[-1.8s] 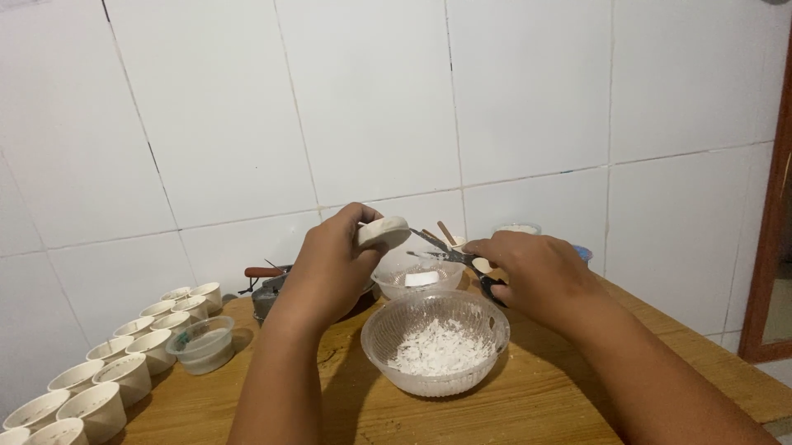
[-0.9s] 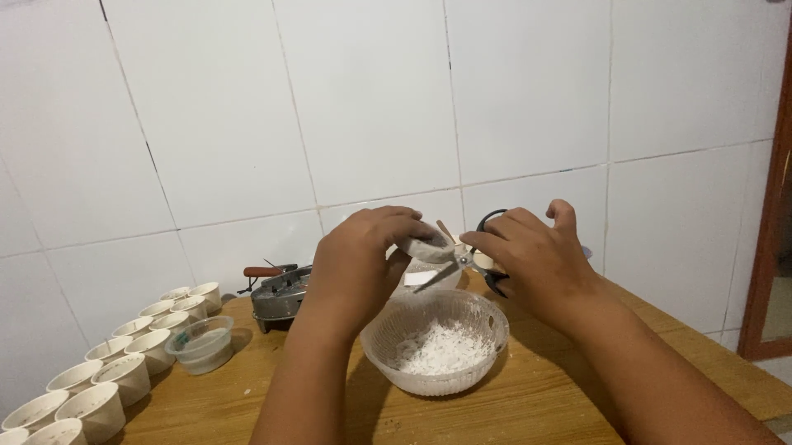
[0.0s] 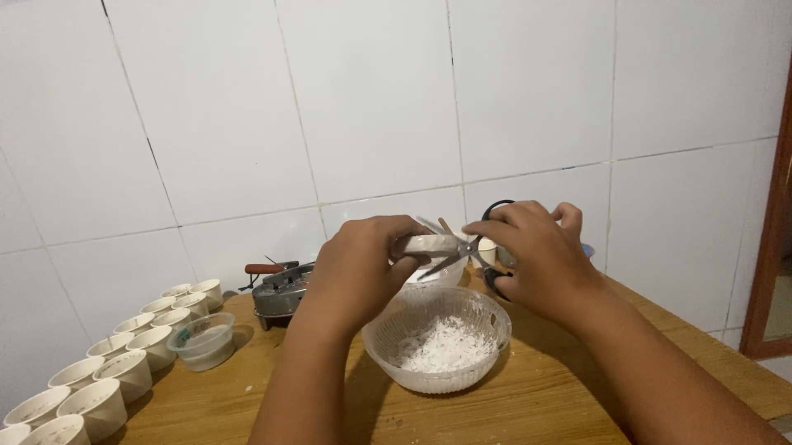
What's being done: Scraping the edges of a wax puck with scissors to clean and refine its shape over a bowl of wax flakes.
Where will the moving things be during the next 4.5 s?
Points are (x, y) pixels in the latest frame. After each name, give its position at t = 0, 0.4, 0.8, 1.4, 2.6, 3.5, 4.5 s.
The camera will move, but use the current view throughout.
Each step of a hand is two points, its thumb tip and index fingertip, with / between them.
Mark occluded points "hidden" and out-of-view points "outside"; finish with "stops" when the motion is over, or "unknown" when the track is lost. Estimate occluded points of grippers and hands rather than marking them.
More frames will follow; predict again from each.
round white wax puck: (427, 246) (417, 240) (406, 238) (404, 236) (399, 245) (398, 246) (405, 250)
black-handled scissors: (470, 248) (483, 237) (456, 250) (453, 254) (453, 262) stops
left hand: (418, 263)/(428, 239) (414, 251)/(414, 236) (409, 230)/(407, 231) (423, 258)/(409, 224) (421, 262)/(410, 237) (419, 264)/(417, 244) (424, 269)/(423, 251)
right hand: (495, 279)/(473, 233) (484, 271)/(478, 225) (452, 282)/(458, 245) (457, 280)/(454, 239) (465, 295)/(453, 259) (468, 291)/(451, 257) (460, 292)/(454, 271)

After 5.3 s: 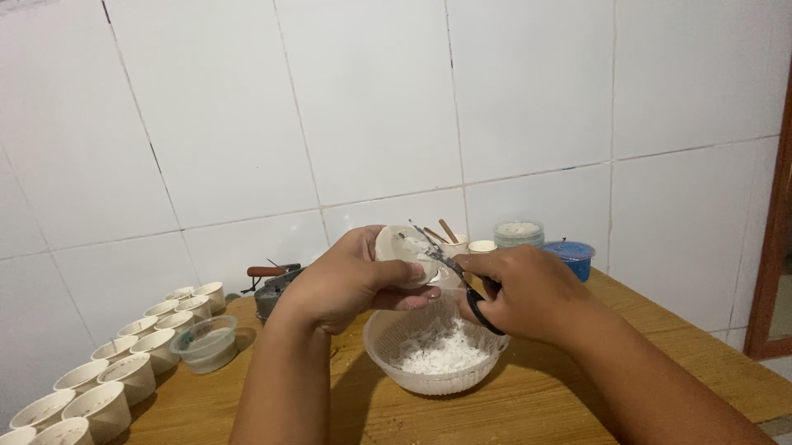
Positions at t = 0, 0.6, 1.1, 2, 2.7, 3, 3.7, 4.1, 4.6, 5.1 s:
round white wax puck: (405, 255) (399, 253) (395, 252) (424, 260) (428, 253) (412, 247) (378, 220) (364, 219) (381, 219) (390, 225)
black-handled scissors: (455, 268) (460, 271) (461, 270) (496, 285) (476, 257) (489, 262) (460, 245) (435, 248) stops
left hand: (424, 272)/(424, 256) (418, 268)/(418, 249) (413, 265)/(414, 248) (409, 277)/(439, 253) (408, 272)/(438, 251) (404, 263)/(418, 237) (381, 207)/(381, 215) (363, 199)/(362, 210) (372, 204)/(378, 202) (404, 206)/(391, 202)
right hand: (461, 297)/(455, 272) (471, 291)/(460, 264) (472, 294)/(461, 267) (526, 299)/(511, 294) (498, 287)/(482, 256) (505, 305)/(495, 260) (460, 274)/(462, 267) (421, 284)/(427, 265) (429, 275)/(439, 243) (442, 285)/(441, 249)

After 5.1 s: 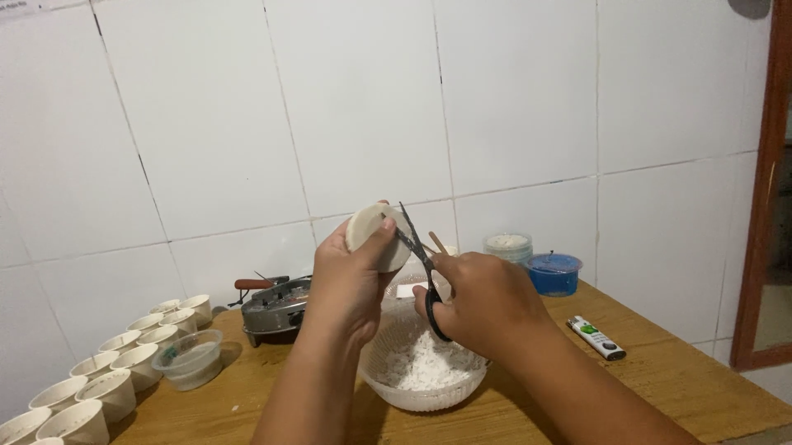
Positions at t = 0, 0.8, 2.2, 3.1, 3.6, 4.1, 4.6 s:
round white wax puck: (379, 237) (370, 249) (370, 258) (427, 266) (427, 270) (382, 239) (387, 242)
black-handled scissors: (424, 260) (427, 274) (443, 272) (491, 327) (477, 289) (472, 263) (437, 257)
left hand: (392, 219)/(381, 215) (391, 231)/(368, 232) (395, 271)/(382, 248) (416, 277)/(440, 262) (416, 281)/(436, 260) (387, 232)/(379, 226) (381, 223)/(389, 226)
right hand: (431, 298)/(430, 262) (448, 312)/(437, 277) (451, 296)/(454, 293) (496, 361)/(503, 330) (498, 311)/(492, 288) (477, 291)/(475, 283) (448, 300)/(439, 257)

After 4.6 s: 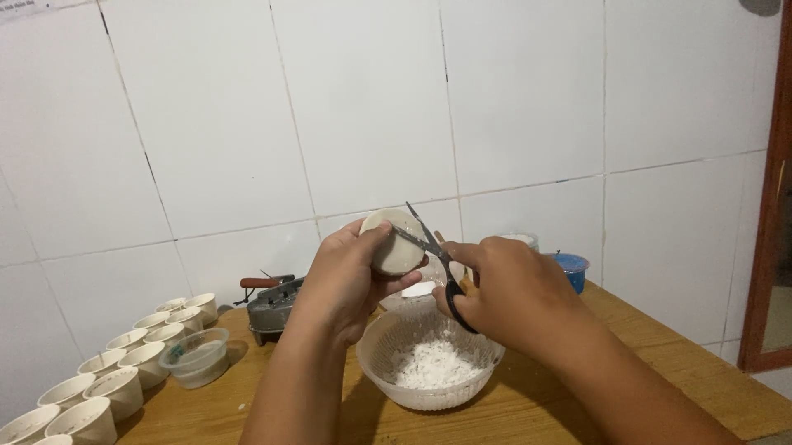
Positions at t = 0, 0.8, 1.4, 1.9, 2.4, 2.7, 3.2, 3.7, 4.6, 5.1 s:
round white wax puck: (392, 241) (387, 252) (383, 254) (388, 257) (384, 252) (404, 257) (396, 264) (440, 290) (427, 297) (421, 294)
black-handled scissors: (442, 256) (443, 272) (444, 273) (465, 285) (472, 278) (456, 269) (469, 280) (491, 319) (490, 316) (485, 304)
left hand: (386, 222)/(394, 225) (385, 230)/(397, 244) (382, 233)/(398, 247) (391, 238)/(402, 257) (390, 237)/(399, 252) (415, 245)/(419, 257) (405, 257)/(410, 264) (405, 311)/(463, 297) (383, 300)/(441, 292) (400, 285)/(442, 269)
right hand: (453, 299)/(444, 256) (454, 311)/(446, 271) (452, 304)/(449, 278) (479, 314)/(488, 326) (485, 304)/(464, 298) (459, 304)/(460, 286) (483, 304)/(492, 320) (512, 354)/(516, 349) (488, 362)/(502, 331) (482, 345)/(486, 309)

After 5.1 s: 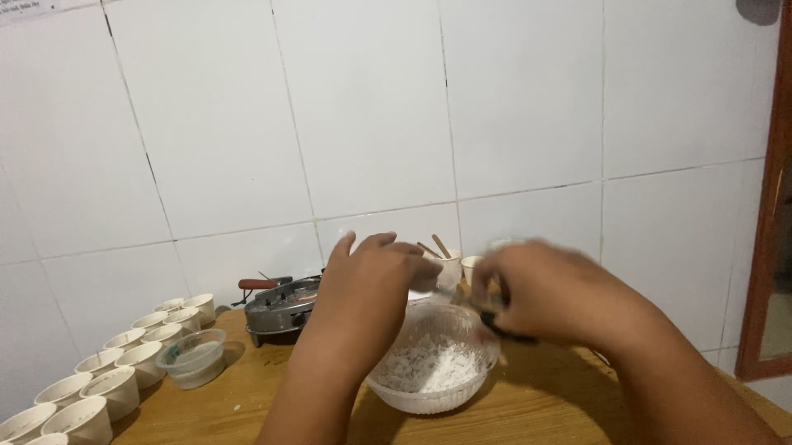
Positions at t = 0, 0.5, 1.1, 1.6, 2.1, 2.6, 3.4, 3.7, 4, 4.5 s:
round white wax puck: (416, 297) (410, 295) (379, 248) (376, 268) (373, 242) (416, 240) (377, 247) (386, 247) (350, 230) (359, 229)
black-handled scissors: (478, 308) (481, 322) (445, 256) (465, 300) (461, 254) (443, 263) (451, 253) (447, 248) (447, 264) (449, 247)
left hand: (395, 287)/(437, 273) (360, 300)/(423, 290) (388, 248)/(374, 228) (374, 269)/(368, 245) (383, 247)/(357, 202) (370, 268)/(428, 217) (373, 245)/(363, 230) (385, 254)/(370, 226) (346, 241)/(315, 207) (359, 242)/(337, 201)
right hand: (474, 348)/(479, 312) (474, 372)/(485, 332) (430, 286)/(434, 266) (484, 328)/(473, 322) (432, 272)/(442, 281) (451, 227)/(418, 274) (450, 282)/(458, 260) (449, 279)/(458, 255) (463, 294)/(469, 277) (441, 278)/(462, 257)

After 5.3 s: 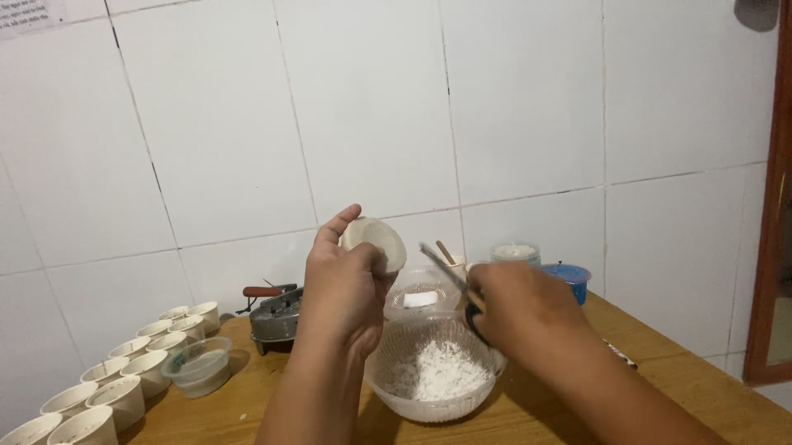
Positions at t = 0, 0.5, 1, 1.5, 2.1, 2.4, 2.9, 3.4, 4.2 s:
round white wax puck: (372, 247) (387, 250) (404, 264) (402, 266) (407, 262) (401, 260) (404, 257) (390, 252) (398, 251)
black-handled scissors: (464, 288) (456, 261) (446, 258) (456, 301) (466, 256) (464, 294) (472, 246) (471, 255) (452, 261)
left hand: (378, 266)/(356, 209) (394, 270)/(367, 218) (400, 275)/(361, 232) (400, 281)/(356, 230) (409, 280)/(358, 231) (396, 276)/(352, 222) (396, 270)/(353, 220) (389, 240)/(381, 233) (407, 244)/(388, 233)
right hand: (488, 315)/(484, 313) (470, 293)/(466, 263) (444, 289)/(447, 264) (451, 346)/(453, 319) (477, 289)/(472, 263) (489, 317)/(491, 308) (485, 288)/(502, 268) (485, 301)/(473, 268) (442, 291)/(469, 270)

